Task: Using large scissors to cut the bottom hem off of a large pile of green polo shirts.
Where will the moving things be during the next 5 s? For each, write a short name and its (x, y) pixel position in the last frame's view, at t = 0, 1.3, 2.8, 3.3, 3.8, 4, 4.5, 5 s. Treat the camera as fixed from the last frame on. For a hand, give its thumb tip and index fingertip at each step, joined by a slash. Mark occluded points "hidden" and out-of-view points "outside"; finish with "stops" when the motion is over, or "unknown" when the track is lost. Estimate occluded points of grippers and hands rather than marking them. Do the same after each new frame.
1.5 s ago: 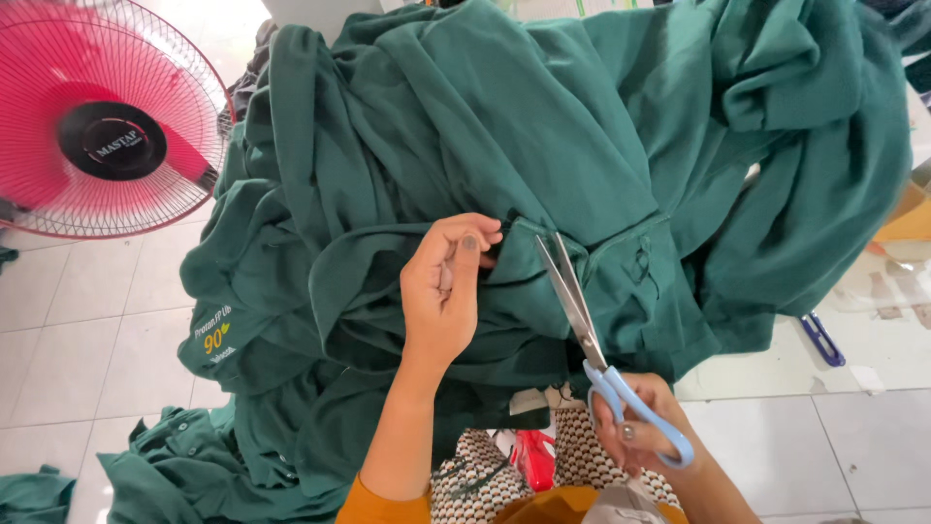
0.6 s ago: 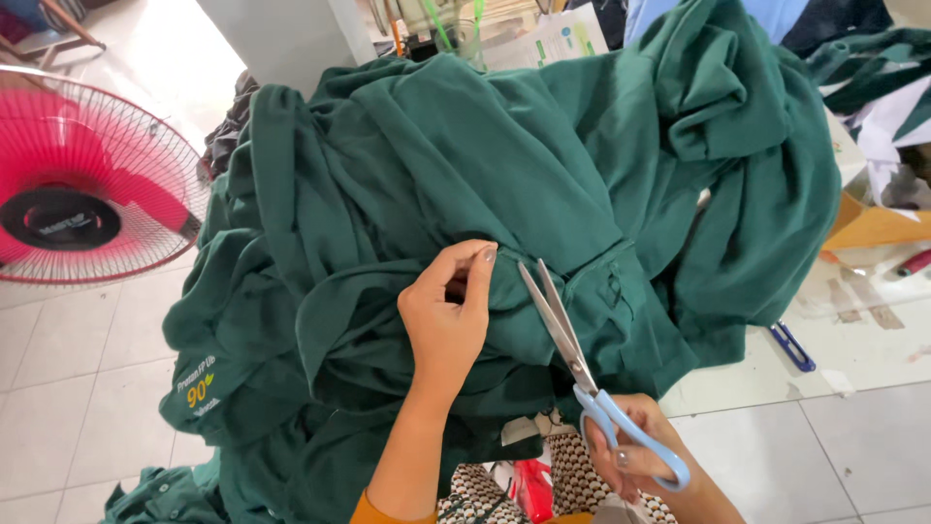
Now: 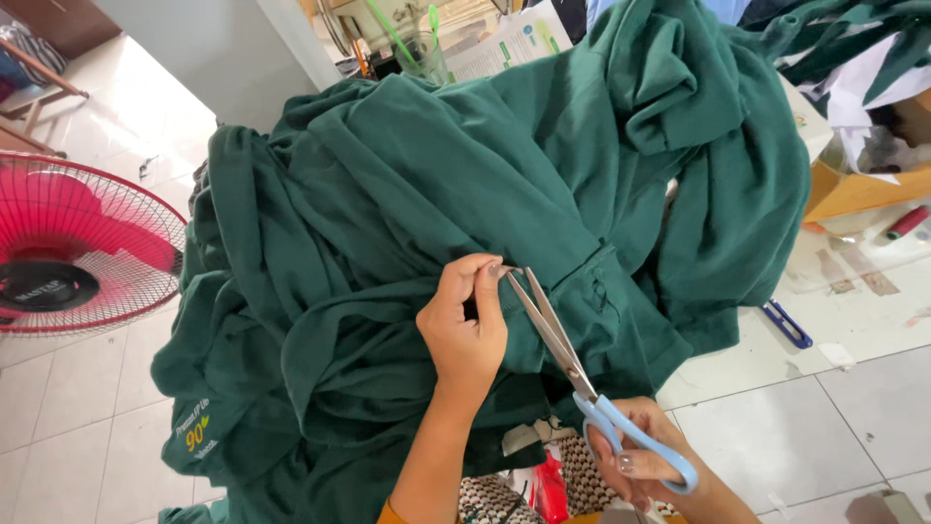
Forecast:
large scissors with light blue handles: (579, 381) (568, 377) (733, 212) (745, 194) (698, 230) (668, 247) (632, 377) (626, 373)
green polo shirt: (516, 218) (517, 215) (531, 200) (529, 192) (533, 195) (534, 189) (533, 200) (537, 196)
left hand: (490, 268)/(497, 261) (483, 284)/(475, 262) (600, 274)/(591, 234) (590, 255)/(589, 249) (593, 273)/(595, 267) (579, 267)/(582, 262) stops
right hand: (615, 454)/(606, 456) (600, 445)/(589, 448) (613, 275)/(649, 261) (625, 269)/(661, 259) (591, 302)/(622, 288) (598, 342)/(616, 327) (653, 449)/(655, 455) (632, 440)/(648, 449)

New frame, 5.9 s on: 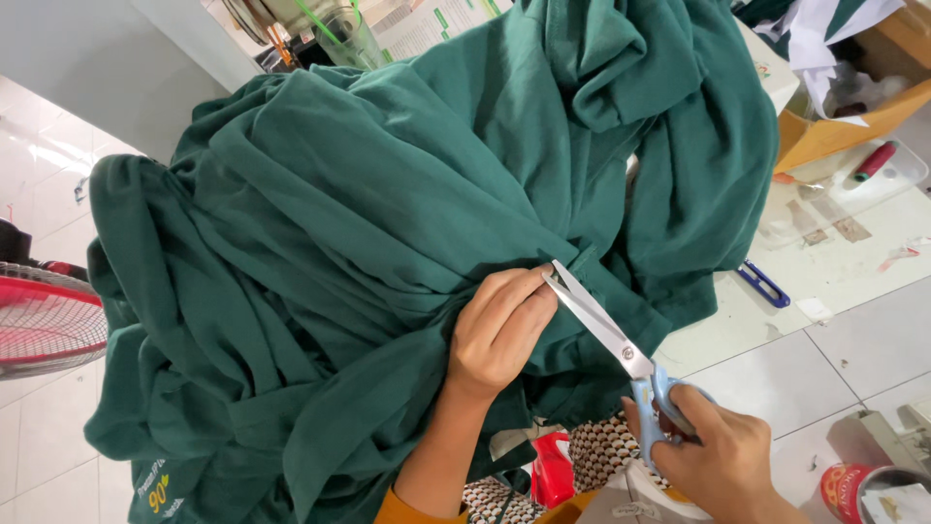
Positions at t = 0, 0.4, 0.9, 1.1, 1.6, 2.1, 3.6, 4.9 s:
large scissors with light blue handles: (630, 355) (639, 349) (750, 311) (734, 307) (619, 229) (725, 231) (758, 209) (533, 475)
green polo shirt: (465, 196) (468, 197) (473, 205) (473, 202) (464, 220) (464, 271) (384, 276) (414, 284)
left hand: (556, 290)/(550, 293) (557, 286)/(551, 283) (521, 307)/(520, 302) (377, 441)/(382, 434) outside/(347, 522) outside (216, 438)/(221, 429) (388, 441)/(399, 435)
right hand: (630, 411)/(675, 418) (675, 411)/(685, 406) (687, 381)/(702, 404) (683, 369)/(700, 388) (595, 302)/(613, 288) (655, 270)/(679, 284) (680, 196)/(685, 194) outside

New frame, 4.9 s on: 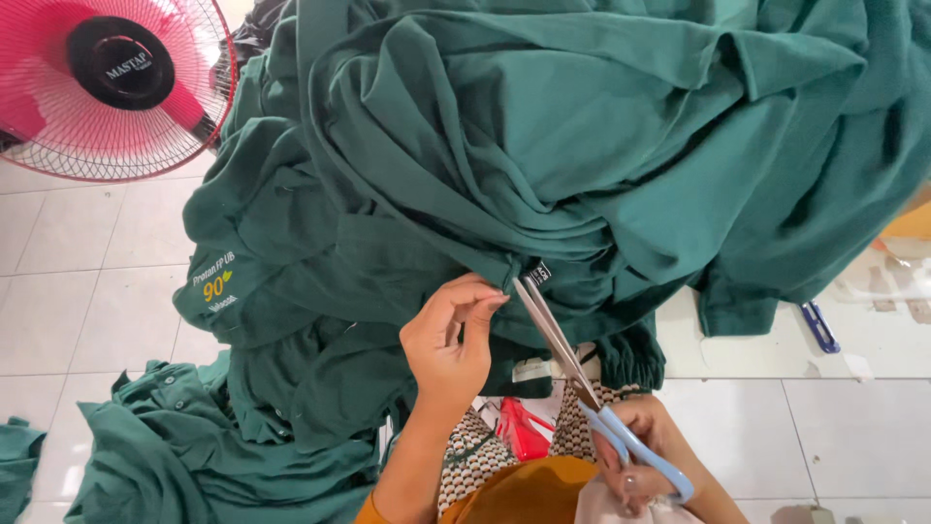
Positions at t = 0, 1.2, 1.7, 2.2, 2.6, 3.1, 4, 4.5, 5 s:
large scissors with light blue handles: (582, 387) (563, 390) (570, 398) (609, 385) (656, 339) (617, 332) (663, 340) (674, 294) (682, 317)
green polo shirt: (596, 153) (599, 156) (597, 157) (592, 150) (578, 163) (599, 165) (612, 172) (599, 182) (595, 185)
left hand: (486, 297)/(494, 297) (481, 309)/(488, 309) (475, 323)/(485, 323) (442, 346)/(466, 349) (488, 361)/(475, 343) (526, 370)/(525, 382) (574, 363)/(575, 335) (525, 333)/(534, 337) (566, 361)/(569, 353)
right hand: (612, 472)/(613, 466) (571, 465)/(604, 461) (582, 476)/(606, 464) (613, 468)/(618, 457) (612, 426)/(619, 408) (563, 378)/(583, 366) (584, 409)/(611, 387) (597, 386)/(627, 369) (602, 398)/(626, 372)

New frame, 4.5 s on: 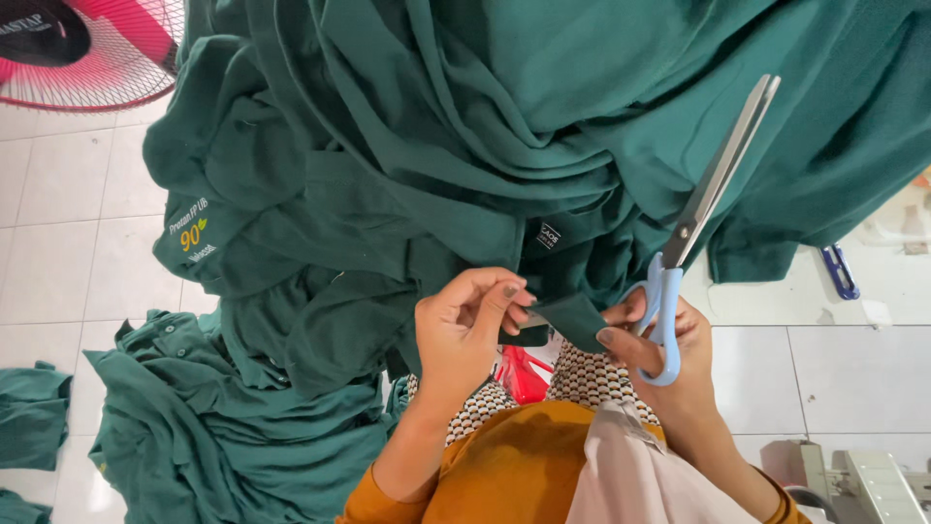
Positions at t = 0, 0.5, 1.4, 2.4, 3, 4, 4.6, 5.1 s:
large scissors with light blue handles: (682, 239) (690, 264) (676, 210) (697, 327) (613, 339) (613, 344) (615, 346) (604, 336)
green polo shirt: (604, 109) (600, 113) (603, 104) (614, 80) stops
left hand: (515, 283)/(525, 287) (557, 313)/(561, 305) (547, 279)/(558, 261) (573, 236)/(580, 239) (546, 229)/(551, 235) (534, 218)/(540, 231) (537, 216)/(543, 233) (542, 223)/(534, 245)
right hand: (594, 337)/(626, 319) (598, 348)/(625, 322) (592, 314)/(622, 298) (686, 416)/(690, 411) (644, 425)/(632, 420) (646, 430)/(631, 420) (638, 422)/(629, 413) (618, 411)/(621, 406)

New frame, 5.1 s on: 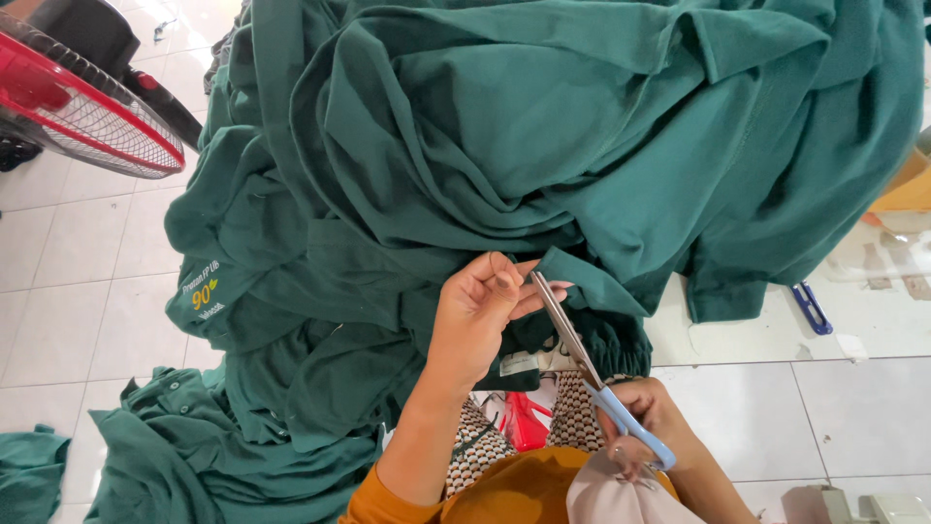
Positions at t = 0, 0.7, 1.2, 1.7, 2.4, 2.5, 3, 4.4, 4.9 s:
large scissors with light blue handles: (589, 374) (591, 384) (631, 369) (656, 317) (705, 336) (697, 341) (638, 348) (572, 432) (567, 435)
green polo shirt: (585, 146) (585, 145) (580, 140) (557, 188) (557, 188) (557, 188) (557, 188) (545, 198) (547, 198)
left hand: (519, 271)/(513, 291) (517, 271)/(513, 292) (513, 291)/(508, 314) (447, 418)/(446, 436) (480, 393)/(487, 391) (450, 381)/(458, 373) (479, 398)/(476, 392) (445, 388)/(460, 392) (448, 393)/(461, 398)
right hand: (605, 447)/(611, 443) (611, 460)/(618, 453) (614, 451)/(628, 446) (616, 388)/(626, 392) (649, 395)/(652, 407) (643, 396)/(646, 406) (596, 412)/(610, 424) (612, 509)/(610, 485) (603, 505)/(610, 483)

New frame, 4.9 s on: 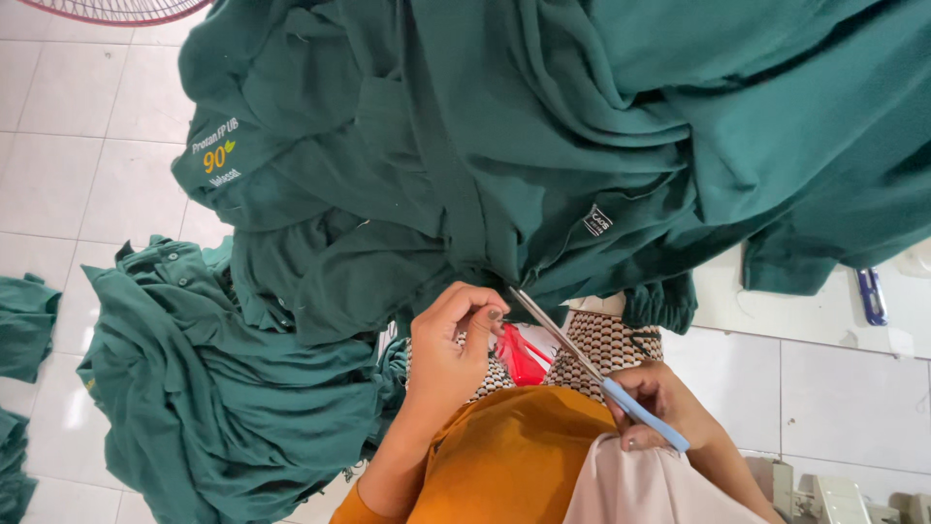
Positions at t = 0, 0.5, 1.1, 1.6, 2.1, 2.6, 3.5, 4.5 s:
large scissors with light blue handles: (594, 371) (641, 343) (680, 331) (633, 315) (618, 347) (600, 351) (634, 363) (634, 369)
green polo shirt: (647, 105) (651, 100) (651, 100) (639, 99) (648, 93) (687, 69) (666, 124) (649, 132)
left hand: (488, 306)/(502, 313) (523, 351)/(521, 362) (545, 353)/(550, 353) (466, 271)/(467, 267) (494, 292)/(488, 260) (514, 314)/(531, 307) (516, 306)/(528, 283) (507, 341)/(515, 328)
right hand: (624, 442)/(626, 424) (646, 422)/(648, 414) (654, 395)/(664, 406) (596, 379)/(616, 379) (597, 404)/(634, 397) (590, 405)/(628, 394) (632, 405)/(665, 394) (653, 405)/(683, 388)

